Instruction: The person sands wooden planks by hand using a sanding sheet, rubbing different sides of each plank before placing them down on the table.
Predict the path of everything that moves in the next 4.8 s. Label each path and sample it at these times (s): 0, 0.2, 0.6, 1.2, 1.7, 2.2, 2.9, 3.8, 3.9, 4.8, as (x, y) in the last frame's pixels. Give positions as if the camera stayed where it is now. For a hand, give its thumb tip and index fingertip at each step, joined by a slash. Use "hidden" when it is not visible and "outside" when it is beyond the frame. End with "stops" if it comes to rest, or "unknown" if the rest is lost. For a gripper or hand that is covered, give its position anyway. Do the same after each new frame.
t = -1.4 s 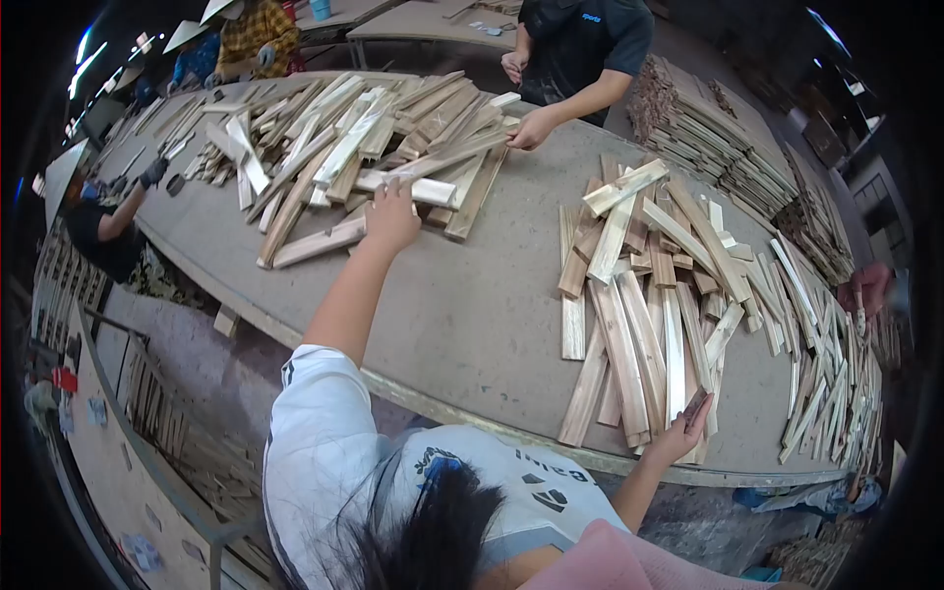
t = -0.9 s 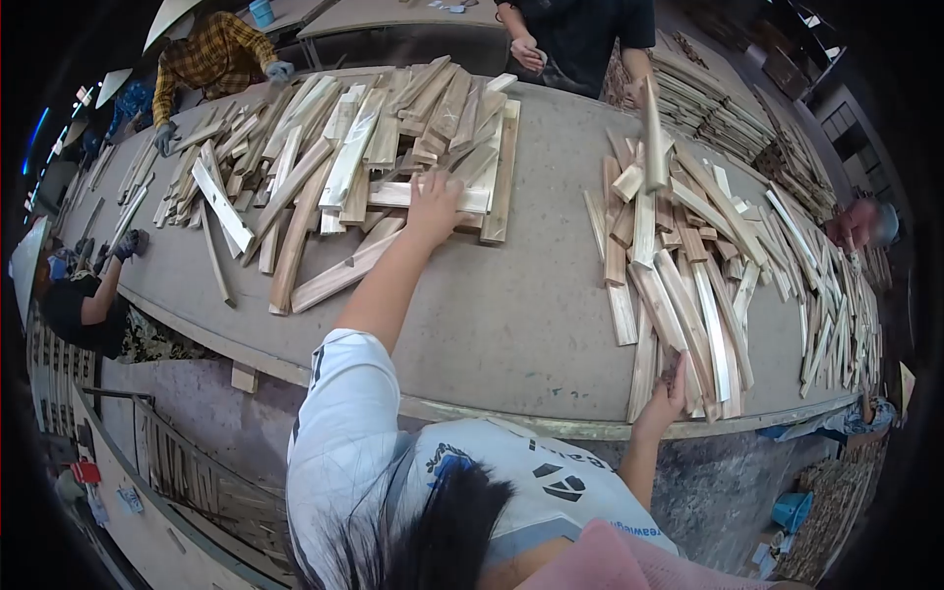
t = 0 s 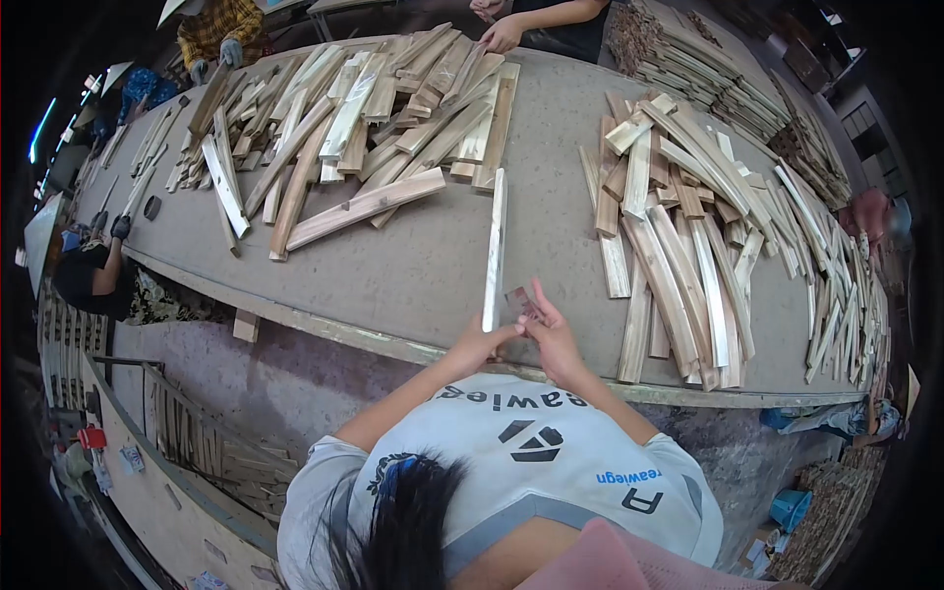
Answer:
pale flat wooden plank: (494, 251) (502, 288) (503, 306) (506, 303) (504, 304) (509, 303) (497, 302) (494, 302) (495, 304) (499, 294)
small folded sanding sheet: (522, 304) (536, 285) (520, 295) (515, 308) (518, 304) (533, 289) (495, 286) (488, 302) (499, 280) (495, 304)
left hand: (516, 333)/(500, 315) (469, 366)/(449, 318) (473, 387)/(454, 333) (477, 383)/(456, 331) (476, 380)/(457, 328) (482, 378)/(460, 327) (477, 362)/(477, 350) (480, 362)/(479, 348) (480, 363)/(479, 349) (473, 373)/(462, 344)
right hand: (527, 319)/(540, 281) (543, 317)/(540, 270) (533, 309)/(512, 281) (529, 320)/(505, 298) (537, 315)/(511, 293) (546, 301)/(524, 278) (511, 293)/(485, 277) (505, 311)/(477, 299) (514, 285)/(491, 268) (520, 315)/(488, 298)

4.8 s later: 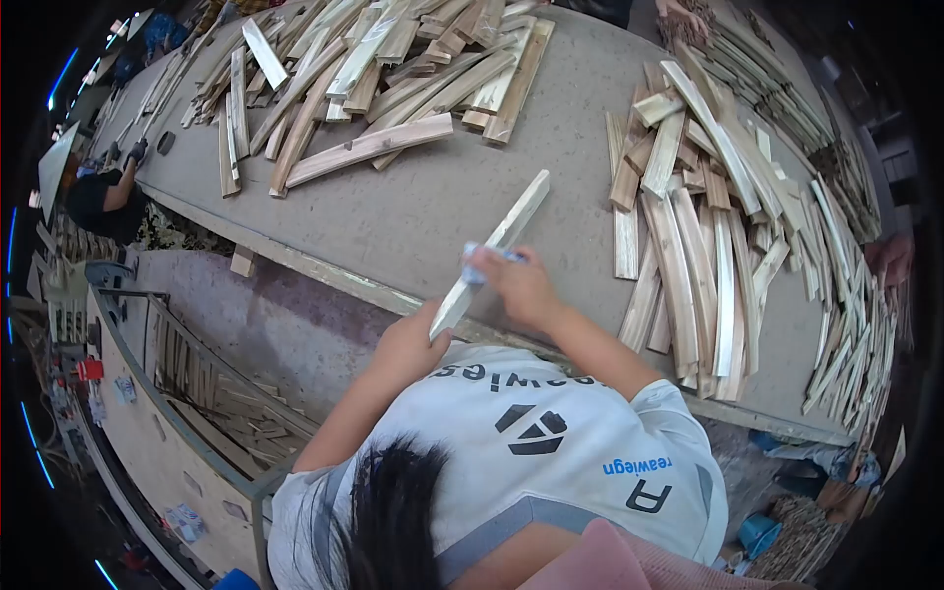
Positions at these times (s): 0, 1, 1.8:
pale flat wooden plank: (491, 252) (581, 214) (581, 214)
small folded sanding sheet: (482, 263) (640, 236) (587, 239)
tan wooden plank with a dark knot: (369, 145) (369, 145) (421, 211)
left hand: (447, 333)/(441, 301) (355, 176)/(363, 178) (390, 295)/(383, 249)
right hand: (508, 278)/(474, 255) (623, 252)/(669, 218) (589, 271)/(611, 220)

